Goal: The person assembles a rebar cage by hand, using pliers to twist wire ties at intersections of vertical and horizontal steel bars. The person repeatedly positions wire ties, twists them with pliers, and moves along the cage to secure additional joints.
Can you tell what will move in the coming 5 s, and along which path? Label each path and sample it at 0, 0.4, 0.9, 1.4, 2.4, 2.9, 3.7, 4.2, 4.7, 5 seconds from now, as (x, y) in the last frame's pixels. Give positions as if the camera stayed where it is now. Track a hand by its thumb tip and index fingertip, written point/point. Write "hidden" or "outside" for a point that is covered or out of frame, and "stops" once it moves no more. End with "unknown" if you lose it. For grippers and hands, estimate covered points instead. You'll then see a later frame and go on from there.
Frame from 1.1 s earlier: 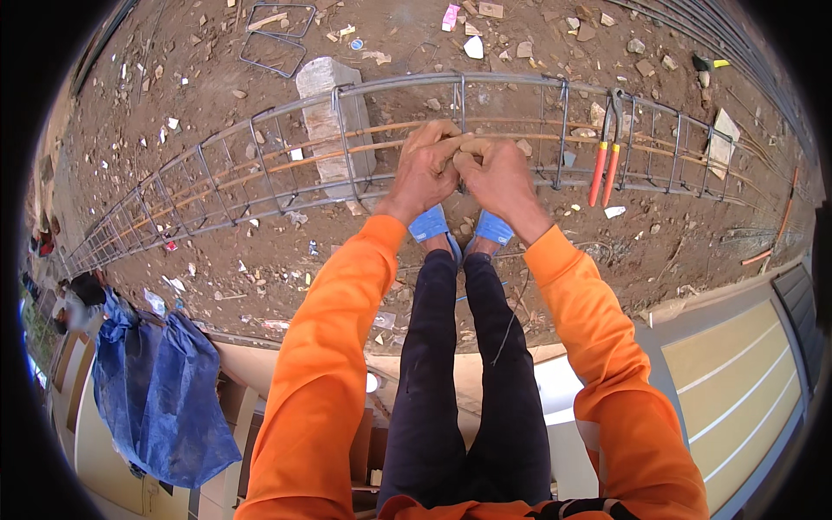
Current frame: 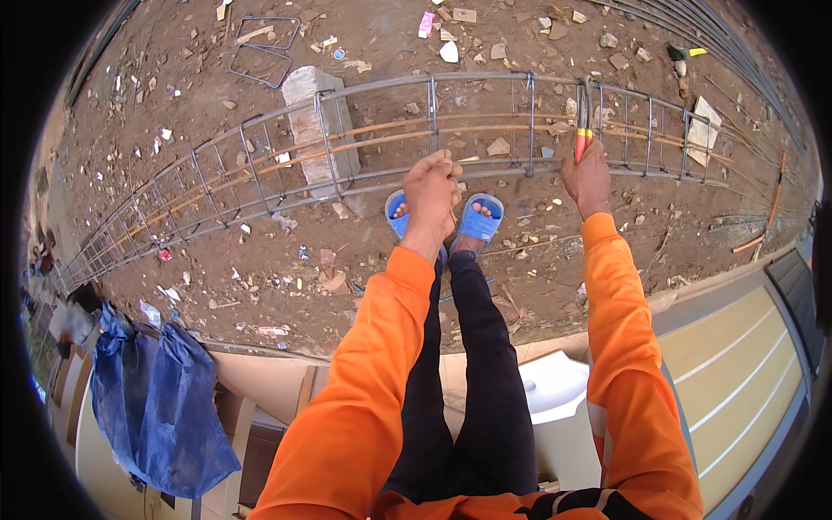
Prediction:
pliers with red and yellow handles: (584, 130) (478, 206) (468, 202) (454, 206) (567, 167) (587, 120) stops
thin metal tie wire: (463, 277) (452, 275) (446, 275) (448, 285) (422, 275) (408, 270) hidden hidden hidden hidden
left hand: (446, 162)/(446, 156) (437, 164)/(444, 158) (439, 164)/(440, 160) (467, 172)/(436, 193) (411, 127)/(396, 122) (482, 155)/(486, 165) (422, 38)/(435, 68) (417, 108)/(406, 103) (414, 88)/(412, 93) (417, 83)/(416, 88)
right hand: (570, 161)/(584, 152) (483, 227)/(482, 232) (477, 221)/(477, 223) (446, 234)/(447, 246) (553, 194)/(570, 177) (499, 178)/(500, 167) (439, 103)/(436, 96) (437, 102)/(437, 100) (428, 67)/(431, 86) (432, 77)/(434, 100)

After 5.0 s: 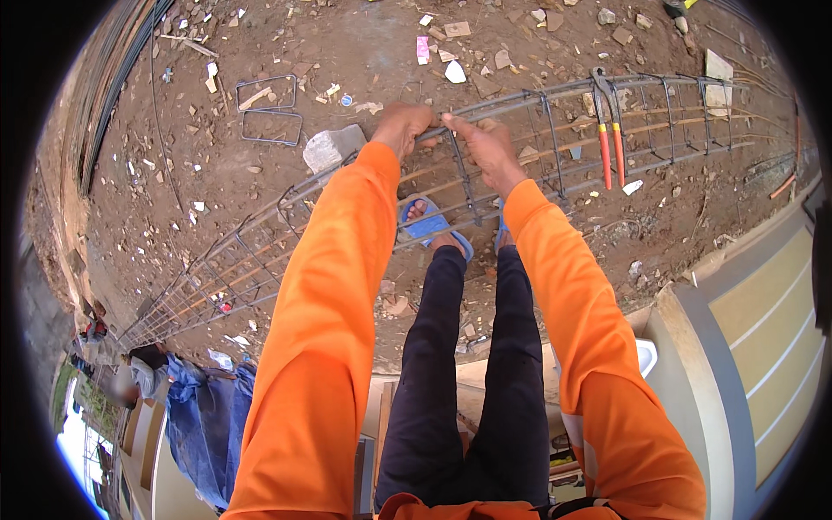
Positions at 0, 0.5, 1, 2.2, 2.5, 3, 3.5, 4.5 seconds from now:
pliers with red and yellow handles: (608, 126) (608, 126) (608, 126) (614, 124) (611, 123) (527, 159) (522, 157) (501, 180)
left hand: (434, 120)/(434, 125) (431, 114)/(433, 118) (444, 129)/(446, 121) (460, 138)/(434, 128) (461, 143)/(463, 131) (471, 146)/(470, 135) (476, 147)/(476, 136) (488, 142)/(474, 175)
right hand: (447, 117)/(455, 136) (445, 122)/(451, 150) (457, 142)/(470, 153) (598, 157)/(616, 129) (602, 155)/(606, 149) (546, 180)/(560, 190) (542, 181)/(562, 185) (504, 210)/(505, 214)

